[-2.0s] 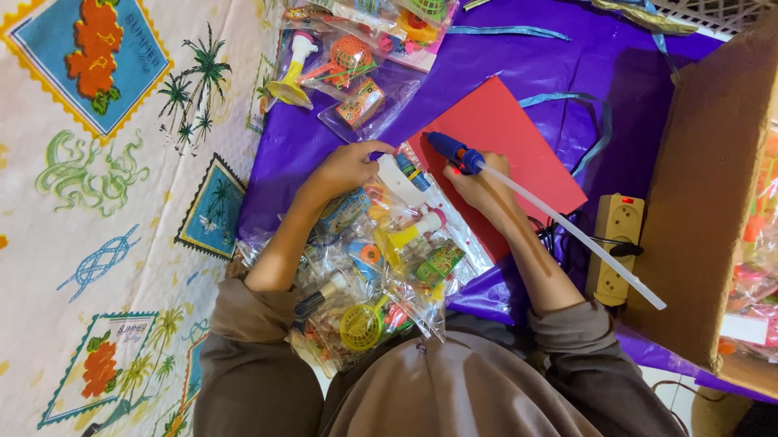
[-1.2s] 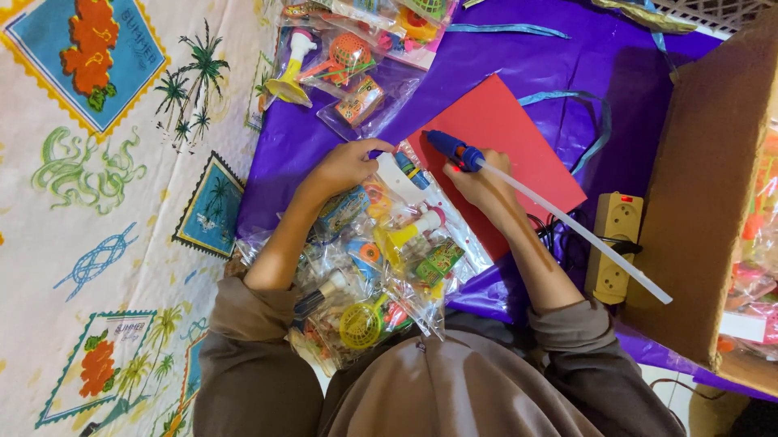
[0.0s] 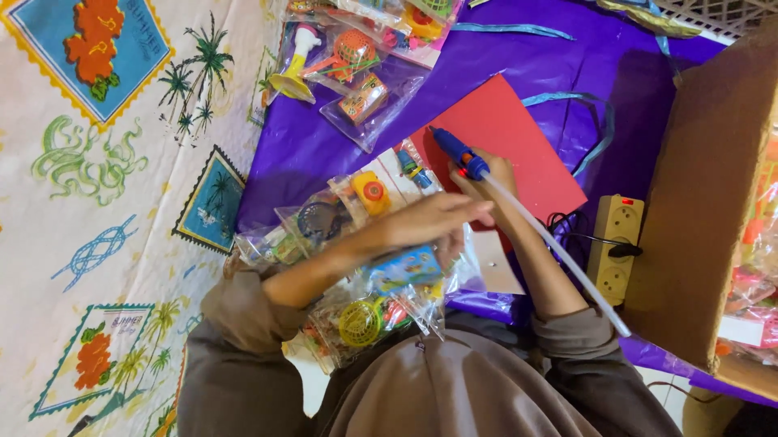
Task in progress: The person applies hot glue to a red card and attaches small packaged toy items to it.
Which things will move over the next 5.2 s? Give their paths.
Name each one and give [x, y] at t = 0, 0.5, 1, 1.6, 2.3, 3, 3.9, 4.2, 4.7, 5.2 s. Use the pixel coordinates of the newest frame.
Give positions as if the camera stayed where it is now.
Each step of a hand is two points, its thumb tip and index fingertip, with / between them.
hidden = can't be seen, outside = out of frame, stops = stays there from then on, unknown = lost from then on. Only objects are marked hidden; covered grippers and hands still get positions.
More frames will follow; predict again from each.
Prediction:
clear toy packet with blue card and white header: [425, 265] [472, 267] [484, 270] [485, 272] [483, 270] [483, 271] [376, 224] [363, 207] stops
left hand: [479, 204]/[487, 219] [507, 227]/[518, 218] [517, 197]/[521, 210] [514, 197]/[512, 220] [514, 200]/[512, 221] [519, 201]/[518, 217] [409, 181]/[411, 167] [390, 168]/[390, 162] stops

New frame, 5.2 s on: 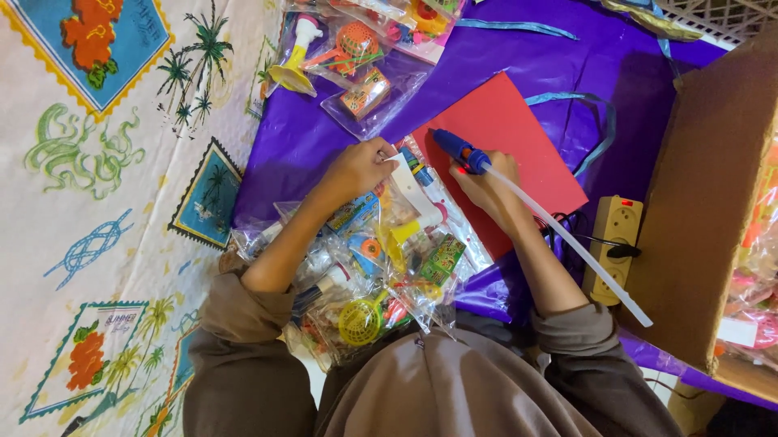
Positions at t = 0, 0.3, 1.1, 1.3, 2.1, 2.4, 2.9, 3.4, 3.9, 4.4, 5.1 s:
blue hot glue gun: [462, 152] [463, 152] [458, 124] [476, 123] [485, 125] [483, 127] [481, 127] [481, 129] [476, 131] stops
clear toy packet with blue card and white header: [367, 205] [367, 204] [367, 205] [370, 198] [407, 169] [409, 170] [407, 168] [408, 168] [403, 170] stops
left hand: [392, 170]/[395, 163] [392, 169]/[394, 163] [387, 166]/[393, 162] [390, 152]/[398, 144] [425, 126]/[432, 122] [425, 131]/[432, 125] [426, 131]/[434, 126] [430, 134]/[433, 129] [437, 146]/[433, 133] [437, 157]/[435, 137] [432, 163]/[429, 138]
right hand: [451, 161]/[468, 180] [451, 164]/[469, 181] [456, 146]/[480, 148] [468, 147]/[486, 146] [467, 158]/[468, 150] [468, 156]/[469, 147] [468, 158]/[469, 150] [467, 159]/[469, 151] [464, 160]/[468, 151] [462, 160]/[466, 151] [466, 164]/[467, 145]

